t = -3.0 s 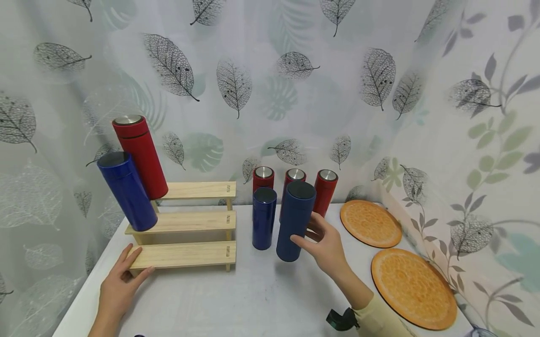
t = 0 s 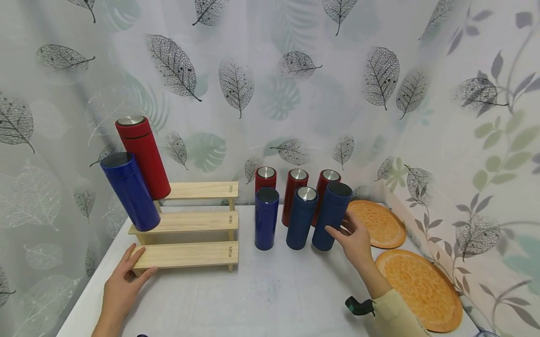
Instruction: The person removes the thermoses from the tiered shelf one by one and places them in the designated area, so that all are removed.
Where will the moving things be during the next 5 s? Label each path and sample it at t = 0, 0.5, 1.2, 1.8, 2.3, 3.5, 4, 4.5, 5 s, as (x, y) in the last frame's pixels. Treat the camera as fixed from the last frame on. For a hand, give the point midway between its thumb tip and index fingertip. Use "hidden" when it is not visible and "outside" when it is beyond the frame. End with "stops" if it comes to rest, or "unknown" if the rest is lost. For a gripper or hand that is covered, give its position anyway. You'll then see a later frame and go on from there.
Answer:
right hand: (335, 216) (336, 217) (337, 220) (336, 220) (337, 220) (345, 226) (354, 224) (350, 222) (338, 223)

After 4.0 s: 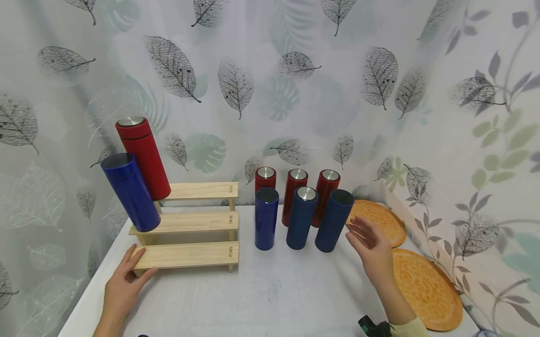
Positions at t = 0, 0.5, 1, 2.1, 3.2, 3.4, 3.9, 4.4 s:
right hand: (354, 224) (350, 221) (338, 222) (306, 222) (284, 215) (280, 215) (272, 216) (263, 217)

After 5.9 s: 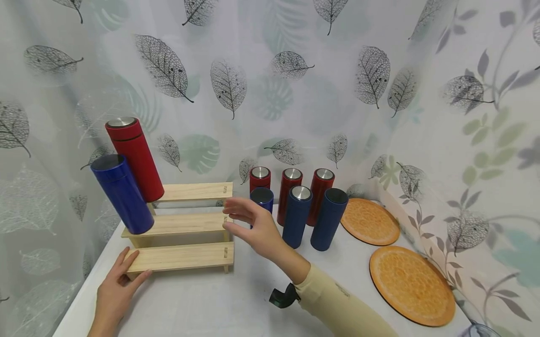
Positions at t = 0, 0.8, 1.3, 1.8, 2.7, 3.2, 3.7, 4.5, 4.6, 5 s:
right hand: (227, 214) (209, 210) (194, 207) (181, 204) (160, 200) (144, 199) (139, 196) (135, 197) (132, 198) (127, 197)

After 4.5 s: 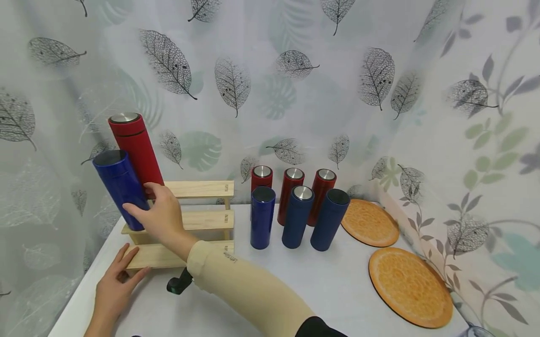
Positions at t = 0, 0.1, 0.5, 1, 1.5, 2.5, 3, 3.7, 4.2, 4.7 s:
glossy blue thermos: (123, 191) (123, 190) (123, 190) (123, 190) (125, 191) (127, 194) (130, 196) (138, 198) (146, 200) (156, 197)
right hand: (136, 194) (133, 195) (129, 194) (132, 194) (134, 196) (135, 198) (138, 199) (147, 200) (154, 200) (164, 199)

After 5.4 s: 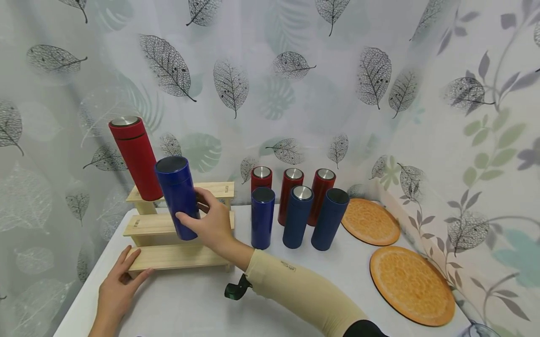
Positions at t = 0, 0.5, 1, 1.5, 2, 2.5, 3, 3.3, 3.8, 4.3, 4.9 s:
glossy blue thermos: (179, 198) (194, 197) (206, 199) (215, 201) (224, 206) (232, 210) (241, 216) (245, 221) (257, 224) (262, 226) (264, 236)
right hand: (185, 200) (200, 199) (212, 201) (222, 204) (229, 209) (237, 212) (247, 220) (251, 224) (261, 228) (266, 231) (268, 237)

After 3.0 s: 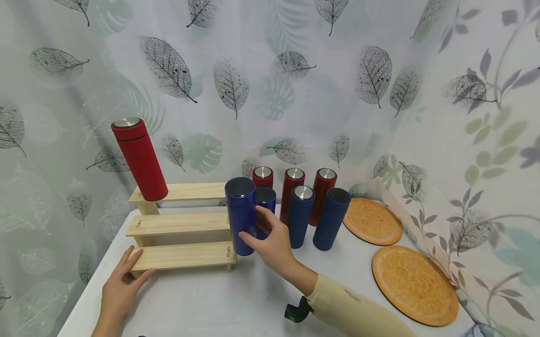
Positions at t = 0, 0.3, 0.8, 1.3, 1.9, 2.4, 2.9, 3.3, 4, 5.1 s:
glossy blue thermos: (242, 216) (246, 221) (258, 224) (263, 226) (265, 236) (265, 239) stops
right hand: (248, 220) (252, 224) (262, 228) (267, 231) (269, 237) (270, 241) (269, 244) (270, 245) (271, 244) (279, 248)

